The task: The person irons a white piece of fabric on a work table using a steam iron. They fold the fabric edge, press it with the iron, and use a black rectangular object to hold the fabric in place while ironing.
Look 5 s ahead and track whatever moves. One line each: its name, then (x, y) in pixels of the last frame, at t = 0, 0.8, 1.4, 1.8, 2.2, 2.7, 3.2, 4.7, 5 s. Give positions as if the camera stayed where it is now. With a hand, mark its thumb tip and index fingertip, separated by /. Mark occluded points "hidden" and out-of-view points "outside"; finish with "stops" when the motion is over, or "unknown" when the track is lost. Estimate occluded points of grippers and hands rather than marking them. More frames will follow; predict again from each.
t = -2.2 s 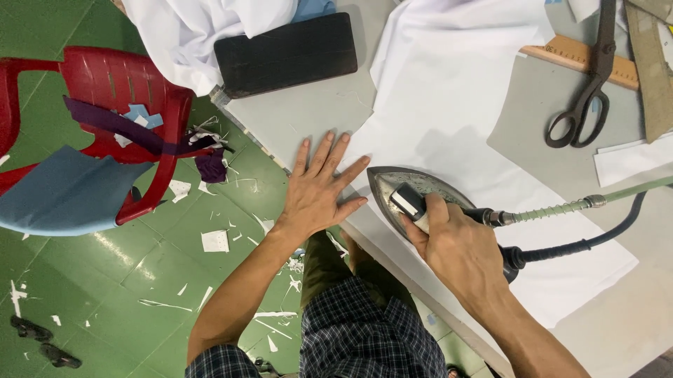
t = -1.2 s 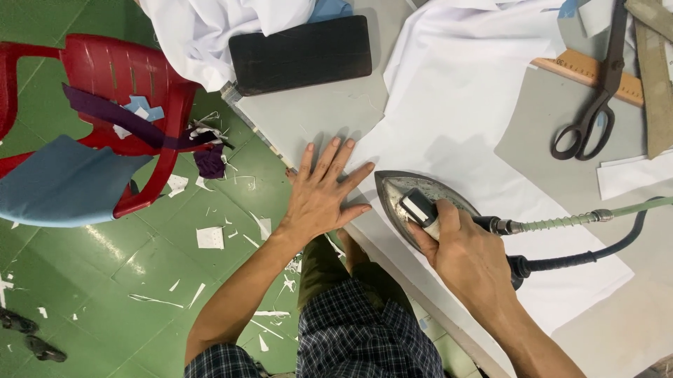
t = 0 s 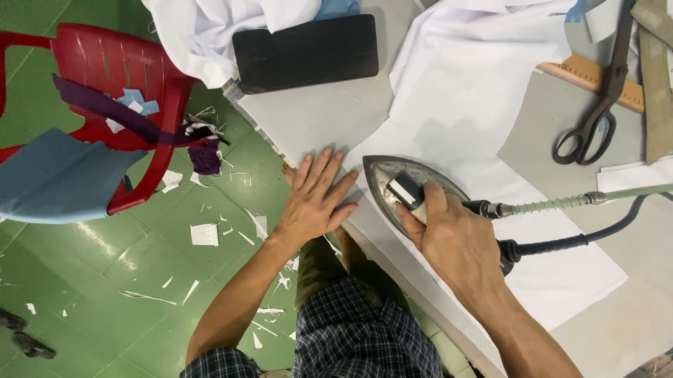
steam iron: (428, 205) (428, 203) (414, 196) (424, 204) (422, 198) (415, 201) (418, 199) (407, 198) (413, 203)
black rectangular pressing block: (306, 54) (306, 54) (310, 51) (310, 94) (298, 175) (473, 306) (497, 322) (492, 310) (479, 298)
left hand: (359, 204)/(359, 172) (363, 203)/(363, 169) (344, 99)/(327, 49) (326, 123)/(312, 87) (311, 205)/(289, 175) (462, 312)/(494, 314) (495, 315)/(482, 282) (503, 340)/(510, 312) (491, 328)/(504, 302)
right hand: (400, 210)/(429, 190) (402, 209)/(430, 190) (388, 206)/(409, 174) (452, 252)/(448, 219) (385, 192)/(416, 178) (398, 193)/(410, 160) (387, 192)/(415, 174) (379, 179)/(409, 170) (384, 192)/(413, 181)

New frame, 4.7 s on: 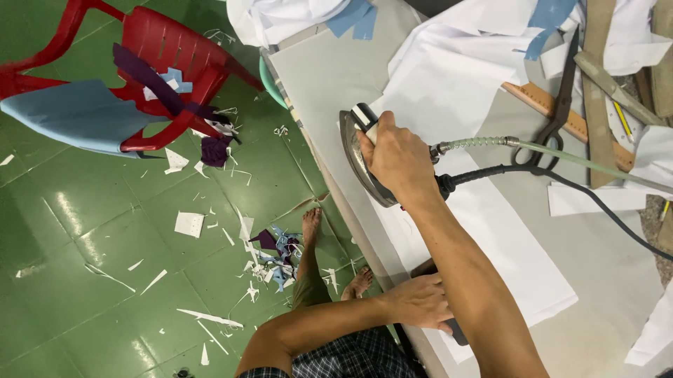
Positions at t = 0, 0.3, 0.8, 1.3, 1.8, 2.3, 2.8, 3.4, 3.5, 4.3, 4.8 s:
steam iron: (381, 158) (386, 165) (386, 157) (383, 156) (391, 159) (396, 149) (438, 239) outside outside outside outside
black rectangular pressing block: (444, 299) (435, 298) (405, 282) (276, 101) (352, 57) (345, 48) (366, 141) (467, 323) (474, 341) (390, 177) (412, 232)
left hand: (451, 336)/(461, 307) (444, 334)/(459, 306) (444, 310)/(445, 310) (264, 132)/(284, 89) (347, 66)/(361, 41) (349, 86)/(361, 33) (358, 165)/(393, 151) (445, 335)/(482, 337) (451, 351)/(486, 356) (361, 178)/(415, 174) (391, 240)/(435, 229)
right hand: (360, 133)/(386, 134) (362, 147)/(388, 147) (355, 133)/(376, 135) (345, 139)/(368, 136) (352, 146)/(375, 136) (361, 140)/(376, 125) (403, 225)/(425, 228) outside outside outside outside

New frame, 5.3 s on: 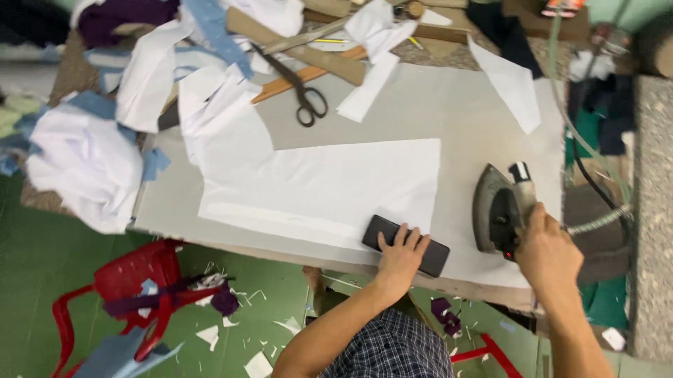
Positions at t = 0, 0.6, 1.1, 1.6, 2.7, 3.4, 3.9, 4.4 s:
steam iron: (505, 212) (472, 210) (261, 207) (296, 215) (328, 224) (365, 232) (366, 229) (367, 227)
black rectangular pressing block: (406, 246) (230, 210) (188, 210) (221, 207) (227, 209) (227, 209) (230, 204) (259, 209)
left hand: (399, 275)/(427, 235) (231, 227)/(243, 194) (197, 228)/(206, 194) (236, 227)/(243, 196) (442, 255)/(420, 237) (392, 290)/(389, 280) (226, 222)/(244, 186) (254, 225)/(278, 193)
right hand: (520, 230)/(543, 205) (461, 201)/(477, 174) (242, 221)/(243, 198) (273, 223)/(288, 211) (298, 233)/(317, 215) (342, 237)/(355, 229) (343, 236)/(359, 224) (342, 237)/(359, 224)

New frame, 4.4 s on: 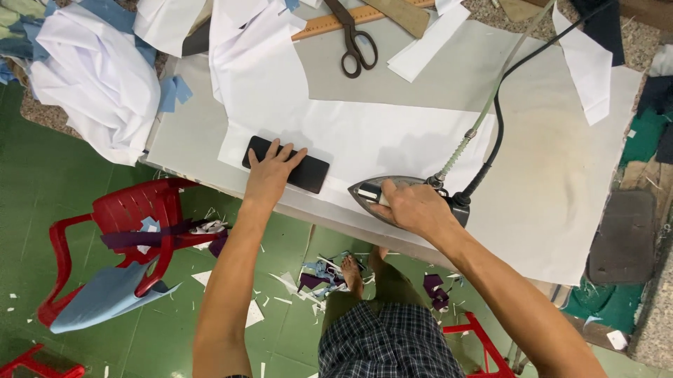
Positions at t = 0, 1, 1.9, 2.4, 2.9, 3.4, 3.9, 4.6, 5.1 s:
steam iron: (403, 203) (537, 229) (541, 232) (414, 171) (363, 166) (429, 201) (431, 202) (443, 210) (540, 211)
black rectangular pressing block: (286, 165) (427, 222) (412, 210) (259, 92) (260, 92) (261, 92) (272, 105) (361, 193) (435, 225)
left hand: (275, 181)/(305, 151) (420, 241)/(435, 215) (414, 232)/(432, 206) (268, 113)/(260, 86) (270, 114)/(259, 85) (269, 115)/(258, 85) (274, 127)/(271, 94) (352, 211)/(379, 200) (430, 249)/(453, 233)
right hand: (374, 210)/(393, 199) (551, 217)/(578, 217) (562, 205)/(557, 218) (397, 155)/(423, 153) (345, 138)/(363, 151) (438, 170)/(448, 195) (430, 169)/(445, 194) (447, 182)/(457, 199) (548, 210)/(574, 203)

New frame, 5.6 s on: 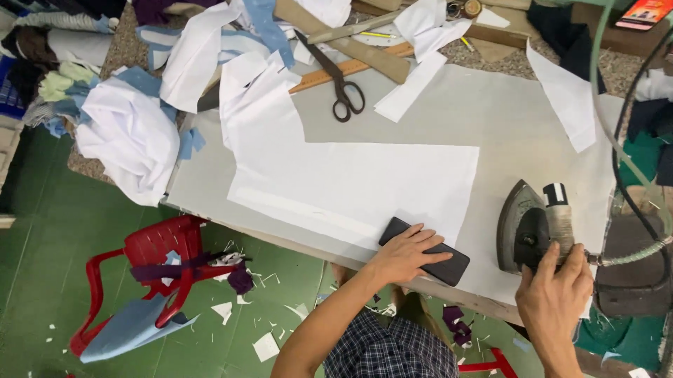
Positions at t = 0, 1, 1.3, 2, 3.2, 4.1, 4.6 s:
steam iron: (536, 231) (531, 242) (461, 205) (329, 226) (298, 208) (249, 192) (234, 190)
black rectangular pressing block: (424, 251) (377, 235) (451, 269) (422, 258) (391, 239) (367, 233) (358, 230)
left hand: (426, 276)/(449, 255) (378, 252)/(400, 222) (452, 292)/(476, 264) (409, 264)/(428, 262) (409, 263)/(410, 229) (372, 249)/(385, 224) (367, 244)/(373, 226)
right hand: (529, 264)/(558, 245) (524, 225)/(536, 209) (443, 213)/(446, 182) (314, 233)/(311, 208) (275, 212)/(287, 192) (221, 197)/(242, 184) (213, 196)/(225, 182)

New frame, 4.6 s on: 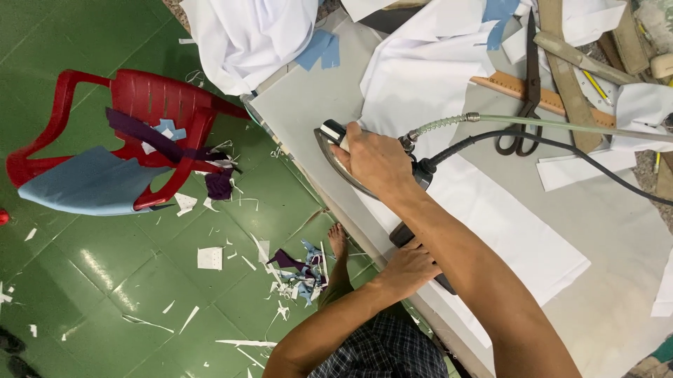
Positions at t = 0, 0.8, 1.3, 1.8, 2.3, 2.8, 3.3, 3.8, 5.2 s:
steam iron: (365, 161) (504, 265) (539, 305) (505, 237) (551, 313) (569, 340) outside (610, 377) outside
black rectangular pressing block: (425, 256) (461, 181) (475, 163) (460, 130) (453, 137) (489, 212) (575, 319) (653, 273) (649, 278)
folded white fabric strip: (585, 168) (585, 168) (585, 168) (585, 168) (585, 168) (585, 168) (585, 168) (585, 168) (429, 213)
left hand: (425, 275)/(446, 266) (420, 191)/(420, 156) (427, 175)/(441, 147) (412, 142)/(424, 113) (407, 143)/(420, 115) (422, 204)/(453, 198) (508, 302)/(532, 298) (569, 259)/(589, 250) (411, 265)/(411, 260)
right hand: (338, 152)/(357, 143) (477, 243)/(496, 239) (528, 282)/(544, 291) (468, 203)/(484, 213) (527, 280)/(541, 288) (544, 303)/(554, 308) (603, 352)/(603, 367) (618, 348)/(614, 363) (423, 238)/(428, 237)

